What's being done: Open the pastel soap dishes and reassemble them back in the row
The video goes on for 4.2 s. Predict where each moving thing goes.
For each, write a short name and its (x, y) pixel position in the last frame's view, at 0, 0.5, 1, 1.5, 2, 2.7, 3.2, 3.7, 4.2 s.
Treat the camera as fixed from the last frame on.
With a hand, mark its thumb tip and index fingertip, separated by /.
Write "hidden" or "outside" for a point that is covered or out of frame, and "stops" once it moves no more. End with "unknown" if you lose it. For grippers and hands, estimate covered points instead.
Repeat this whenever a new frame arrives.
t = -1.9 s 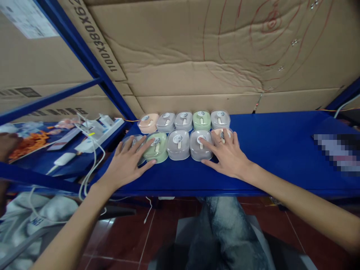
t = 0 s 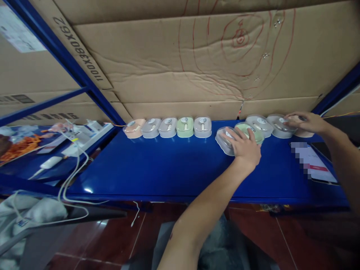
gray soap dish: (227, 140) (223, 125) stops
green soap dish: (250, 134) (245, 125) stops
peach soap dish: (301, 127) (299, 124) (295, 122) stops
gray slotted soap dish shell: (202, 127) (202, 127) (202, 127) (202, 127) (202, 127) (206, 136) (198, 151) (192, 157) (192, 156)
clear soap dish lid with sticker: (202, 124) (202, 124) (202, 124) (202, 124) (202, 124) (205, 134) (197, 148) (191, 152) (206, 135)
left hand: (258, 145)/(248, 129) (248, 132)/(244, 119) (247, 131)/(244, 117) (248, 135)/(249, 118) (192, 138)/(194, 125) (193, 141)/(194, 127) (198, 163)/(201, 135) (192, 170)/(193, 137) (191, 170)/(188, 131)
right hand: (285, 119)/(286, 119) (284, 120)/(285, 116) (282, 117)/(286, 115) (277, 112)/(279, 107) (202, 144)/(201, 126) (200, 145)/(205, 131) (199, 163)/(190, 140) (192, 167)/(189, 144) (204, 144)/(205, 130)

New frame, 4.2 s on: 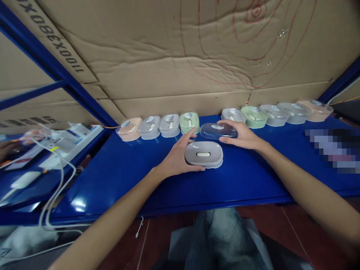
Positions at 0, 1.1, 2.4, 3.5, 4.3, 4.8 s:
gray slotted soap dish shell: (204, 155) (203, 157) (202, 154) (217, 125) (220, 122) (215, 128)
clear soap dish lid with sticker: (218, 130) (214, 132) (211, 134) stops
left hand: (206, 171)/(198, 127) (203, 174)/(204, 136) (205, 171)/(199, 133) (204, 172)/(197, 129) (204, 172)/(202, 132) (205, 171)/(202, 131)
right hand: (217, 140)/(215, 125) (216, 142)/(211, 124) (200, 165)/(196, 145) (221, 121)/(217, 127) (230, 114)/(216, 116) (221, 123)/(216, 133)

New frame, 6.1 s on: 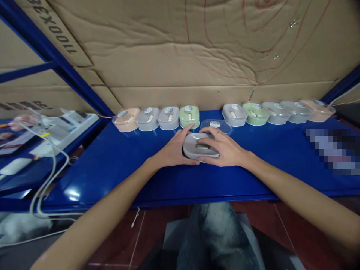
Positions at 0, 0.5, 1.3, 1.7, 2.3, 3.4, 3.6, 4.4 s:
clear soap dish lid with sticker: (216, 126) (216, 126) (214, 126) (214, 129) (206, 135) (201, 143) stops
left hand: (201, 166)/(197, 124) (201, 166)/(199, 126) (200, 167)/(200, 128) (199, 166)/(199, 129) (201, 165)/(196, 127) (202, 164)/(198, 132) stops
right hand: (199, 161)/(198, 145) (198, 164)/(197, 148) (214, 134)/(211, 125) (213, 137)/(211, 125) (205, 144)/(201, 127) (200, 157)/(195, 135) stops

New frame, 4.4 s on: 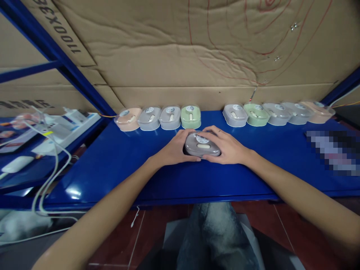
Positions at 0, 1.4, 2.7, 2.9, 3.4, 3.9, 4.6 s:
gray slotted soap dish shell: (202, 147) (202, 144) (214, 135) (215, 126) (216, 124) (216, 121) (215, 117)
clear soap dish lid with sticker: (202, 143) (202, 141) (215, 131) (215, 123) (216, 121) (216, 118) (215, 114)
left hand: (201, 161)/(198, 132) (201, 158)/(197, 127) (200, 150)/(195, 124) (199, 148)/(195, 127) (199, 147)/(197, 133) stops
right hand: (203, 158)/(197, 135) (202, 155)/(197, 133) (213, 148)/(216, 128) (211, 141)/(216, 122) (217, 135)/(214, 123) (214, 134)/(214, 121) (212, 135)/(212, 117)

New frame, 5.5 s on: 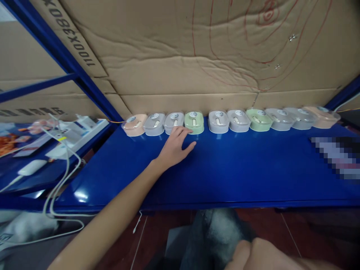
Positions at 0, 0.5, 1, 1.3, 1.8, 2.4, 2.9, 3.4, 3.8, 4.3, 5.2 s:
green slotted soap dish shell: (194, 122) (194, 123) (202, 137) (203, 139) (200, 146) (206, 147) (207, 146) (207, 145) (201, 145) stops
clear soap dish lid with sticker: (194, 119) (194, 119) (202, 134) (203, 135) (199, 141) (206, 143) (208, 142) (231, 127) (235, 135) (234, 140) (240, 140)
left hand: (195, 142)/(195, 133) (196, 139)/(196, 122) (209, 149)/(208, 139) (206, 148)/(206, 145) (199, 140)/(200, 137) (203, 141)/(208, 135) (207, 160)/(206, 130) (204, 159)/(203, 133) (198, 159)/(199, 137) (198, 159)/(199, 137) (201, 160)/(203, 137)

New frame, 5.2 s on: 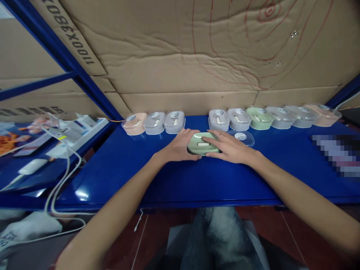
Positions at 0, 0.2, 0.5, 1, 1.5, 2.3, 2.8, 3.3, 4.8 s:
green slotted soap dish shell: (203, 144) (203, 143) (203, 142) (213, 124) (218, 120) (214, 136) (207, 137) (205, 142) (204, 144)
cream soap dish base: hidden hidden (205, 153) (204, 144) (204, 144) (192, 141) (202, 149) (204, 154) hidden
left hand: (201, 159)/(204, 136) (201, 158)/(202, 134) (201, 158)/(201, 132) (202, 158)/(199, 127) (198, 155)/(198, 129) (199, 150)/(197, 129) (199, 157)/(195, 121) (199, 160)/(199, 124) (200, 160)/(202, 136)
right hand: (206, 156)/(201, 140) (206, 155)/(200, 141) (206, 152)/(199, 139) (219, 131)/(211, 122) (227, 121)/(218, 124) (215, 145)/(212, 126) (210, 151)/(208, 130) (209, 155)/(204, 138) (208, 157)/(204, 140)

